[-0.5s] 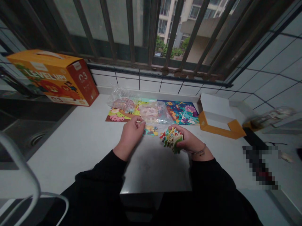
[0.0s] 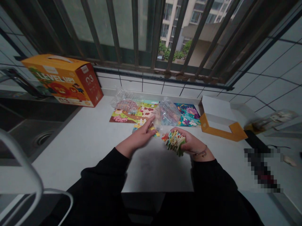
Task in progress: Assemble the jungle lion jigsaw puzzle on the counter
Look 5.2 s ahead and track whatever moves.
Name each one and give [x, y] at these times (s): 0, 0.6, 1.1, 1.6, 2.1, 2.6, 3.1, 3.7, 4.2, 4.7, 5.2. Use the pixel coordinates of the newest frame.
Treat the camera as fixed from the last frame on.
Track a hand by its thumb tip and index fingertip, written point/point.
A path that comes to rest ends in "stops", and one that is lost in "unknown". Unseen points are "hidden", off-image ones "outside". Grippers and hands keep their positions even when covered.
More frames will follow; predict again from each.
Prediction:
stack of green and yellow puzzle pieces: [176, 142] [175, 131] [169, 135] [171, 142] [167, 137] [168, 135] [171, 132] [164, 136] [165, 135] [160, 136] [174, 131]
left hand: [154, 130]/[157, 118] [147, 126]/[148, 126] [147, 140]/[141, 131] [147, 140]/[144, 132] [157, 137]/[157, 132] [155, 130]/[154, 126] [157, 134]/[154, 130] [154, 138]/[158, 129] [131, 153]/[131, 144] [154, 127]/[154, 130] [162, 124]/[161, 124]
right hand: [180, 150]/[170, 134] [173, 129]/[177, 116] [166, 139]/[165, 128] [170, 148]/[167, 137] [167, 142]/[166, 130] [166, 136]/[167, 127] [168, 129]/[171, 124] [159, 142]/[162, 129] [161, 141]/[164, 128] [157, 141]/[160, 129] [171, 129]/[174, 122]

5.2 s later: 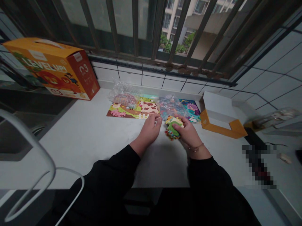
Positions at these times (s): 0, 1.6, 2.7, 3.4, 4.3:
stack of green and yellow puzzle pieces: [174, 127] [176, 123] [179, 136] [179, 126] [181, 123]
clear plastic bag: [171, 107] [171, 107] [172, 110] [155, 115] [154, 112]
left hand: [162, 119]/[161, 120] [175, 126]/[174, 117] [166, 117]/[169, 112] [175, 120]/[177, 122] [168, 127]/[166, 121]
right hand: [172, 125]/[174, 118] [176, 122]/[180, 114] [186, 131]/[170, 120] [171, 125]/[172, 116] [179, 116]/[180, 116]

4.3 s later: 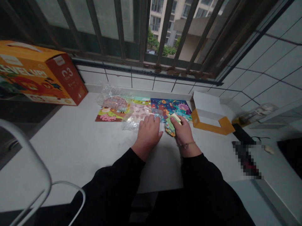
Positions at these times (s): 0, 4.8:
stack of green and yellow puzzle pieces: [172, 124] [113, 93]
clear plastic bag: [142, 116] [117, 94]
left hand: [160, 129]/[157, 123] [135, 116]/[136, 108]
right hand: [170, 117]/[172, 117] [134, 110]/[133, 109]

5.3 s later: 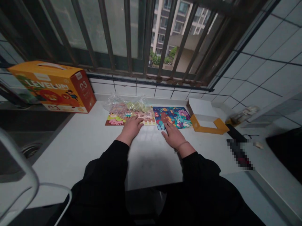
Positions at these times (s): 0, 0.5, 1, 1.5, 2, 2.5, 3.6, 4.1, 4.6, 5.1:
dark blue animal jigsaw puzzle: [173, 117] [177, 128] [180, 130] [179, 155] [155, 160] [155, 166] [154, 149] [154, 147] [157, 145] [158, 141]
left hand: [142, 123]/[142, 120] [143, 123]/[144, 118] [176, 154]/[176, 137] [180, 201]/[177, 169] [134, 190]/[147, 174] [118, 195]/[138, 176] [144, 167]/[145, 148] [145, 149]/[136, 140] unknown
right hand: [163, 132]/[165, 124] [182, 142]/[182, 134] [213, 134]/[214, 133] [200, 134]/[203, 128] [176, 183]/[173, 160] [188, 184]/[176, 170] [167, 172]/[164, 152] [171, 143]/[175, 134] [169, 125]/[172, 129] [170, 124]/[171, 125]

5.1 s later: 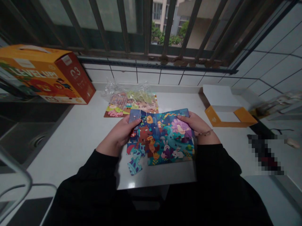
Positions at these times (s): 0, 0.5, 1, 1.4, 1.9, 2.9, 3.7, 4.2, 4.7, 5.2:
dark blue animal jigsaw puzzle: [160, 137] [161, 136] [160, 138] [161, 138] [161, 140] [164, 136] [166, 143] stops
left hand: [143, 121]/[141, 118] [143, 122]/[140, 118] [144, 125]/[141, 121] [142, 124]/[138, 119] [133, 136]/[123, 141] [147, 133]/[142, 127] [160, 130]/[158, 122] [160, 121]/[156, 118] [157, 117]/[157, 115] [158, 119]/[161, 114]
right hand: [176, 117]/[177, 117] [176, 118]/[176, 117] [173, 121]/[174, 118] [175, 118]/[176, 116] [185, 137]/[191, 142] [176, 135]/[177, 133] [164, 124]/[166, 118] [161, 126]/[162, 123] [160, 122]/[164, 121] [158, 129]/[159, 120]

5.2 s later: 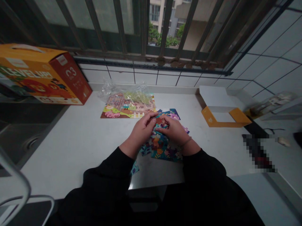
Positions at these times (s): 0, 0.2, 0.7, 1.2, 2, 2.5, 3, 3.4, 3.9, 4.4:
stack of dark blue puzzle pieces: [159, 122] [163, 118] [159, 121] [161, 122] [161, 124] [174, 115] [168, 115] [166, 115] [165, 120] [162, 120]
left hand: [155, 120]/[158, 115] [150, 121]/[152, 116] [155, 123]/[153, 116] [157, 125]/[159, 116] [157, 116]/[160, 114] [159, 125]/[161, 117] [161, 126]/[164, 121] [157, 119]/[156, 113] [148, 114]/[148, 115] [154, 117]/[155, 117]
right hand: [156, 129]/[156, 121] [170, 113]/[171, 116] [159, 123]/[161, 117] [157, 127]/[159, 123] [155, 127]/[157, 122] [171, 111]/[176, 115] [164, 117]/[170, 113] [160, 118]/[168, 110] [160, 120]/[163, 114] [155, 125]/[161, 116]

